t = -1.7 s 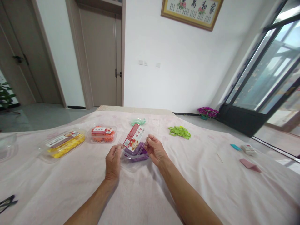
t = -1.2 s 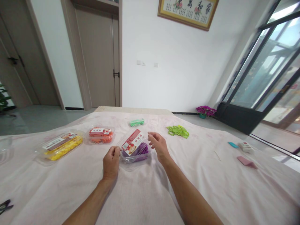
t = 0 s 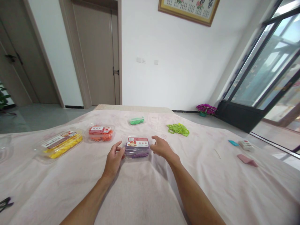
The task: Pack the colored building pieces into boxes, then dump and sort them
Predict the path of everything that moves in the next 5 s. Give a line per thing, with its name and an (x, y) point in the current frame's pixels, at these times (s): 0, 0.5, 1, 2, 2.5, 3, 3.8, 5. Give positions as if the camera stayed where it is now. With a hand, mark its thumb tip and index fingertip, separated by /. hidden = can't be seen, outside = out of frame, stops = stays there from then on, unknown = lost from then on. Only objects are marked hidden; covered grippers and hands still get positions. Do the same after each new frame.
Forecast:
clear lid with red and white label: (138, 142) (138, 143) (139, 143) (138, 144) (134, 137) (131, 131) (129, 125) (129, 125)
clear box of purple pieces: (137, 151) (138, 150) (139, 150) (139, 150) (134, 142) (131, 135) (129, 130) (129, 130)
clear box of yellow pieces: (61, 144) (61, 144) (61, 144) (61, 144) (61, 144) (61, 144) (67, 140) (63, 143)
left hand: (124, 146)/(122, 142) (126, 149)/(122, 147) (126, 151)/(123, 150) (126, 151)/(123, 151) unknown
right hand: (152, 146)/(151, 138) (153, 146)/(152, 137) (153, 142)/(151, 137) (145, 134)/(148, 138) unknown

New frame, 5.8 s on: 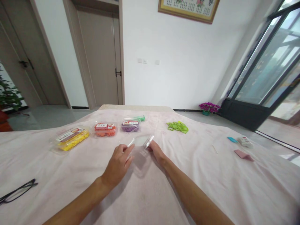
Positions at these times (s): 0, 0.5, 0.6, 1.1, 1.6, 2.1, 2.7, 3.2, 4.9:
clear plastic box: (142, 156) (149, 142) (149, 138) (155, 138) (176, 129) (192, 122) (179, 123) (180, 121) (185, 134)
clear lid with pink and white label: (141, 142) (138, 140) (133, 141) (133, 144) (135, 145) (135, 145) (136, 145) (136, 145) hidden
pile of lime green gear pieces: (178, 127) (178, 127) (178, 127) (178, 127) (178, 127) (178, 127) (173, 126) (168, 147) (175, 152)
left hand: (132, 155)/(135, 145) (138, 145)/(141, 147) (135, 145)/(139, 147) (132, 144)/(135, 148) (133, 144)/(132, 146) stops
right hand: (147, 142)/(144, 142) (155, 140)/(156, 135) (148, 144)/(157, 136) (156, 143)/(162, 137) unknown

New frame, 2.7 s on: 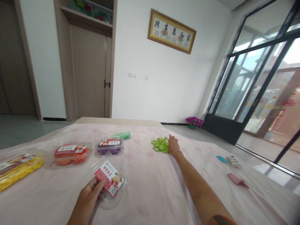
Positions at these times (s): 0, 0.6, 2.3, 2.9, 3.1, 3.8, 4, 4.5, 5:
clear plastic box: (168, 141) (168, 140) (176, 158) (177, 154) (172, 146) outside outside outside outside
clear lid with pink and white label: (110, 179) (110, 179) hidden (120, 174) (128, 169) (128, 164) stops
pile of lime green gear pieces: (161, 145) (155, 178) (162, 223) stops
right hand: (172, 145)/(170, 136) (177, 150)/(174, 138) (186, 163)/(180, 150) (184, 164)/(181, 147) (178, 160)/(179, 146) (133, 192)/(131, 183) (139, 187)/(135, 182) (153, 180)/(151, 171) (157, 177)/(155, 173)

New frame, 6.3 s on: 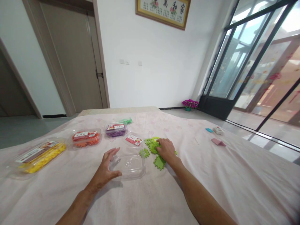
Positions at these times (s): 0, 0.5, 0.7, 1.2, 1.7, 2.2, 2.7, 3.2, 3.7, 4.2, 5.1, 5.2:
clear plastic box: (129, 166) (126, 167) (126, 164) (125, 164) (125, 159) (124, 159) (125, 158) (125, 159) (125, 159) (126, 160) (122, 157) (122, 158)
lime green gear pieces: (154, 145) (148, 144) (135, 151) (116, 160) stops
lime green gear piece: hidden hidden hidden hidden hidden hidden hidden (153, 156) (150, 153) (136, 154) (129, 154) (129, 154)
left hand: (120, 171)/(118, 149) (124, 172)/(121, 150) (124, 172)/(122, 150) (125, 173)/(123, 153) (122, 164)/(119, 154) (122, 164)/(119, 155) (122, 164)/(119, 155) (121, 164)/(119, 155) (121, 165)/(120, 155) (124, 169)/(122, 156) (120, 163)/(117, 154) (120, 163)/(117, 154)
right hand: (158, 147)/(157, 143) (149, 144)/(152, 145) (138, 151)/(141, 150) (142, 145)/(139, 142) (164, 161)/(159, 155) (155, 149)/(155, 149) (154, 143)/(155, 144) (155, 151)/(157, 152) (154, 154)/(155, 151) (140, 150)/(142, 149) (149, 147)/(146, 148) (152, 148)/(149, 149)

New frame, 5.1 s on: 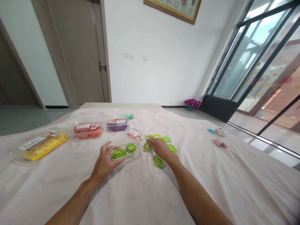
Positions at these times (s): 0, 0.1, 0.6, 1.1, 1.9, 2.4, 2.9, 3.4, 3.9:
clear plastic box: (125, 152) (125, 152) (125, 152) (128, 154) (129, 154) (129, 153) (129, 154) (129, 155) (132, 157)
lime green gear pieces: (159, 162) (159, 162) (159, 163) (149, 142) (135, 151) (135, 151) (135, 151) (135, 151) hidden
lime green gear piece: hidden hidden hidden hidden hidden (166, 149) (165, 150) (158, 143) (130, 156)
left hand: (121, 157)/(119, 148) (121, 157)/(119, 148) (121, 157)/(119, 148) (124, 160)/(122, 149) (124, 160)/(122, 149) (124, 159)/(122, 149) (123, 159)/(121, 149) (125, 160)/(122, 148) (130, 165)/(124, 143)
right hand: (150, 144)/(147, 144) (154, 145)/(150, 146) (162, 164)/(156, 157) (148, 142)/(151, 138) (160, 143)/(156, 141) (169, 155)/(170, 147) (165, 151)/(168, 149) (159, 139)/(161, 140) (134, 150)/(134, 149)

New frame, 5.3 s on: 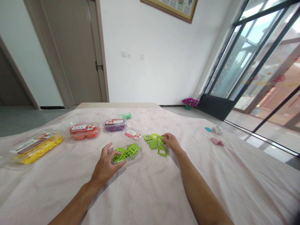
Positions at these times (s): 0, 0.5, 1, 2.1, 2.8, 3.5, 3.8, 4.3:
lime green gear piece: (164, 139) (164, 140) hidden (134, 151) stops
lime green square frame piece: hidden hidden (160, 147) (160, 147) (160, 147) (159, 142) (161, 150) (160, 155)

